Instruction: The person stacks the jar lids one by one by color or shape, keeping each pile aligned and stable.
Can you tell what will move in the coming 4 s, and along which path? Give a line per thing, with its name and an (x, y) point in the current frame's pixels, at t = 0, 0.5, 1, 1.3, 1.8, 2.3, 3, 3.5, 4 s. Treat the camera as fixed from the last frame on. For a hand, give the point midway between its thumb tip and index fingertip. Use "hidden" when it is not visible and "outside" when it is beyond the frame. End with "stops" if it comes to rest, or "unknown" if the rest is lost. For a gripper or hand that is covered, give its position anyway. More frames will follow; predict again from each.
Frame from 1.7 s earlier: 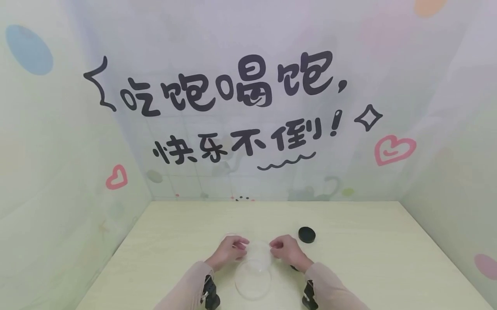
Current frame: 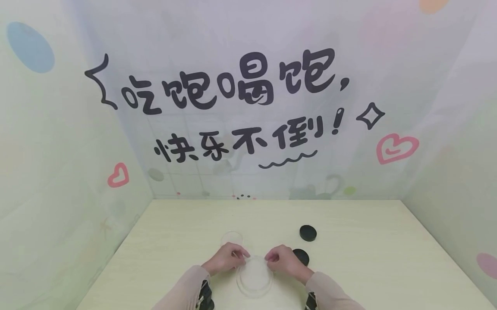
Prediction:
left hand: (248, 262) (245, 263) (245, 266) (246, 266) (246, 266) (246, 266) (245, 262) (241, 257) (232, 245)
right hand: (267, 265) (265, 267) (265, 267) (265, 266) (265, 266) (265, 267) (265, 260) (265, 255) (255, 243)

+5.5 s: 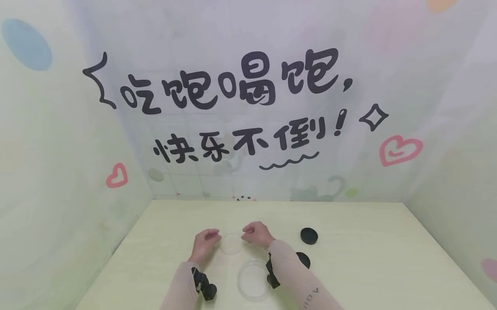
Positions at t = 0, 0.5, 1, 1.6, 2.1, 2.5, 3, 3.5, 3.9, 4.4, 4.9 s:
small clear plastic jar lid: (231, 244) (231, 244) (231, 243) (232, 243) (232, 243) (233, 242) (238, 242) (241, 242) (243, 242) (246, 245) (250, 251)
left hand: (220, 237) (222, 239) (223, 241) (223, 241) (223, 240) (224, 239) (227, 237) (231, 236) (234, 237) (238, 239) (242, 244)
right hand: (244, 236) (243, 240) (243, 241) (244, 241) (244, 240) (245, 239) (249, 237) (252, 238) (255, 240) (258, 242) (261, 245)

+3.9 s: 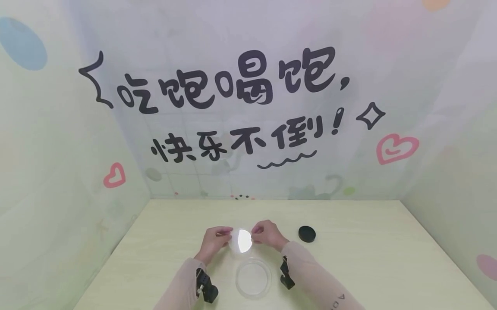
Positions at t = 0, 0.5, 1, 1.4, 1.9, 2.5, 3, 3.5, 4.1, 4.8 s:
small clear plastic jar lid: (241, 241) (244, 243) (248, 250) (250, 257) (251, 268) (252, 272) (252, 274) stops
left hand: (232, 236) (236, 238) (240, 243) (242, 250) (244, 258) (244, 263) (245, 265) stops
right hand: (253, 239) (256, 241) (258, 244) (261, 250) (261, 258) (261, 264) (263, 267) stops

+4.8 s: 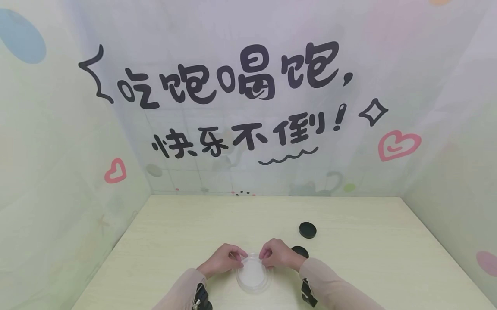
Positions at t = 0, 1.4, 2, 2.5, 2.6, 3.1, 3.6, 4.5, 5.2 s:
left hand: (246, 264) (252, 250) (274, 249) (284, 238) (285, 236) (293, 229) (297, 227) (302, 228) (301, 231)
right hand: (263, 265) (277, 254) (295, 238) (309, 229) (311, 227) (316, 225) (318, 228) (316, 230) (315, 232)

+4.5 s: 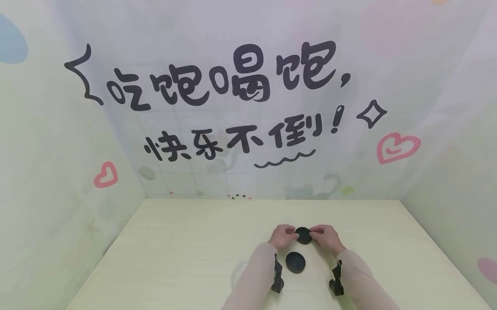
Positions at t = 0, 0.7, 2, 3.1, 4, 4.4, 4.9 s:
black jar lid: (304, 236) (302, 238) (295, 245) (295, 259) stops
left hand: (299, 233) (298, 236) (289, 243) (289, 255) stops
right hand: (313, 235) (312, 237) (304, 242) (304, 257) stops

